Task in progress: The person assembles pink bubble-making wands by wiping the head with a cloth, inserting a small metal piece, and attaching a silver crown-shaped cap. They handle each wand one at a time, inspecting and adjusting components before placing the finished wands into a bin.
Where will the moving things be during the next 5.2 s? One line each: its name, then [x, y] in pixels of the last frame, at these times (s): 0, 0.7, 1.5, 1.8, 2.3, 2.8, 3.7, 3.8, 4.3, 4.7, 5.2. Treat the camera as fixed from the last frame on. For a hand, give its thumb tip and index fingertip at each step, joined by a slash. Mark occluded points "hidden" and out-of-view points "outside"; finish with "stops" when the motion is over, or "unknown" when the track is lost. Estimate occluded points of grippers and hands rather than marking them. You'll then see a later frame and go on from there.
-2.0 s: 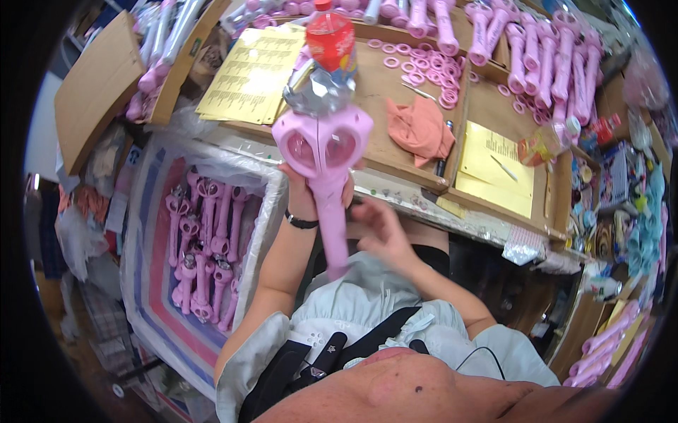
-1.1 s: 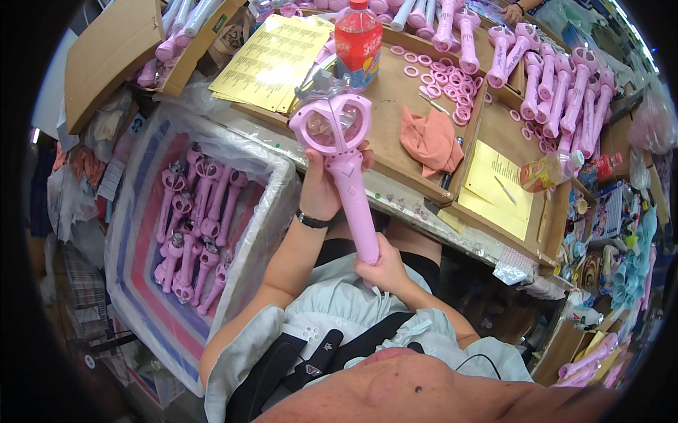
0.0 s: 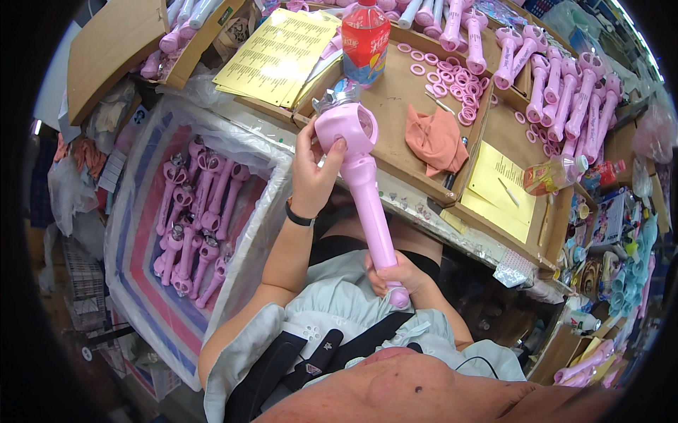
pink wand with silver crown: [360, 178] [364, 171] [330, 180] [315, 168] [323, 165] [328, 144] [337, 153] [339, 156] [344, 164] stops
small white-handled screwdriver: [441, 103] [441, 103] [441, 103] [439, 102] [393, 138] [361, 159] [377, 182] [381, 184] [387, 192] stops
left hand: [340, 143]/[321, 118] [346, 142]/[321, 115] [273, 165]/[336, 132] [269, 152]/[317, 122] [278, 141]/[327, 121] [311, 149]/[310, 121] [355, 185]/[299, 131] [361, 190]/[299, 132] [367, 197]/[302, 135] [363, 201]/[306, 134] [351, 204]/[308, 137]
right hand: [379, 277]/[369, 268] [373, 249]/[392, 223] [360, 268]/[359, 247] [446, 106]/[446, 107] [408, 146]/[409, 137] [378, 169]/[378, 159] [376, 188]/[384, 185] [378, 186]/[384, 190] [383, 193]/[389, 188] [380, 195]/[387, 190] [382, 190]/[383, 196]

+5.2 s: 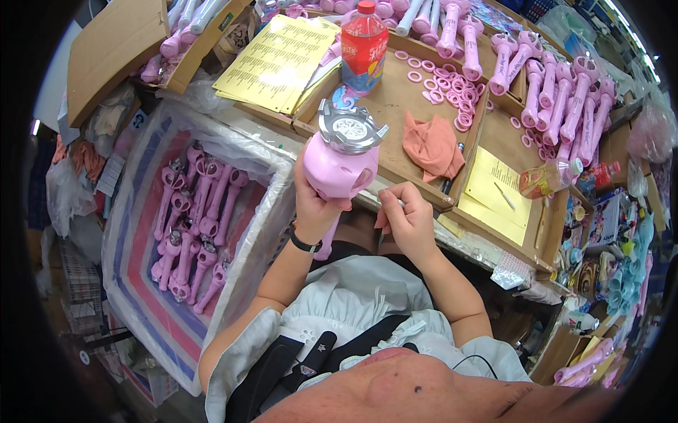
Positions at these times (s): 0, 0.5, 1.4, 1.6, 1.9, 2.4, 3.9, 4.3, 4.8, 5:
small white-handled screwdriver: [388, 201] [378, 200] [376, 199] [379, 198] [378, 203] [371, 193] [378, 193] [383, 198] [364, 191] [364, 188]
left hand: [351, 209]/[308, 143] [357, 220]/[307, 145] [361, 219]/[310, 146] [360, 219]/[312, 145] [361, 224]/[313, 147] [340, 196]/[317, 145] [355, 196]/[322, 154] [308, 158]/[336, 152] [310, 154]/[343, 157] [321, 159]/[345, 155]
right hand: [382, 195]/[382, 201] [379, 201]/[386, 198] [382, 200]/[381, 204] [384, 195]/[379, 202] [380, 202]/[377, 202] [378, 201]/[382, 193] [379, 195]/[384, 198] [374, 210]/[382, 197] [365, 199]/[369, 188] [366, 195]/[369, 187]

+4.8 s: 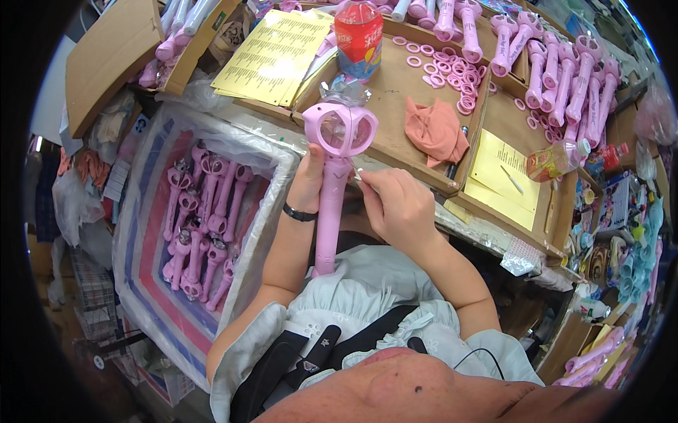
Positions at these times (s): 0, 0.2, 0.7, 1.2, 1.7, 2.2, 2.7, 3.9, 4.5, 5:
pink wand with silver crown: [337, 165] [342, 166] [338, 162] [338, 156] [333, 154] [352, 198] [355, 207] [347, 206] [343, 204] [326, 208]
small white-handled screwdriver: [360, 178] [361, 176] [362, 172] [371, 183] [388, 171] [420, 229] [416, 228] [420, 229] [381, 220] [392, 221]
left hand: [308, 145]/[344, 146] [320, 148]/[346, 144] [335, 154]/[329, 142] [351, 165]/[326, 145] [337, 169]/[316, 134] [309, 206]/[351, 160] [325, 220]/[352, 168] [328, 227]/[354, 174] [343, 231]/[354, 177] [360, 240]/[338, 187]
right hand: [367, 187]/[369, 176] [367, 183]/[369, 174] [366, 177]/[372, 169] [376, 172]/[380, 171] [389, 178]/[392, 165] [416, 278]/[417, 234] [414, 270]/[413, 231] [415, 245]/[422, 222] [389, 239]/[394, 224] [392, 234]/[403, 219]

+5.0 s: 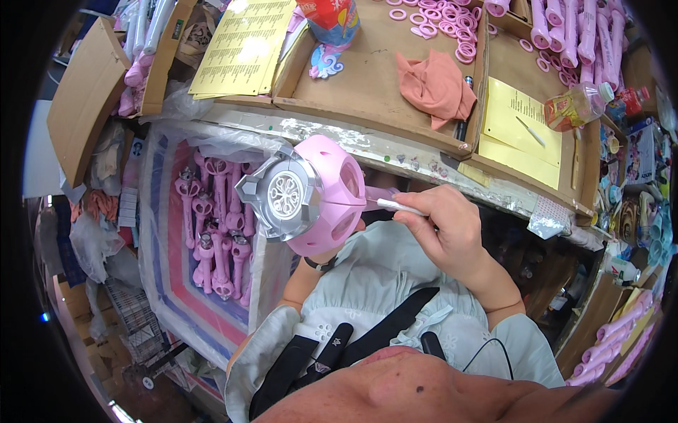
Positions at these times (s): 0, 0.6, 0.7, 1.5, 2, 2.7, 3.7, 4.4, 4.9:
pink wand with silver crown: [325, 196] [331, 198] [329, 199] [334, 193] [337, 191] [333, 185] [357, 189] [358, 119] [353, 131]
small white-handled screwdriver: [394, 205] [392, 199] [391, 198] [399, 194] [396, 198] [399, 193] hidden hidden [422, 146]
left hand: [367, 225]/[335, 169] [366, 216]/[356, 186] [373, 220]/[356, 182] [367, 213]/[363, 193] [372, 219]/[369, 195] [375, 213]/[363, 182] [380, 208]/[366, 172] [369, 141]/[369, 113] [368, 156]/[373, 121]
right hand: [397, 219]/[406, 201] [396, 204]/[415, 202] [395, 204]/[412, 201] [397, 202]/[403, 195] [401, 201]/[402, 203] [401, 199]/[396, 191] [410, 184]/[408, 216] [377, 226]/[385, 191] [400, 184]/[402, 152]

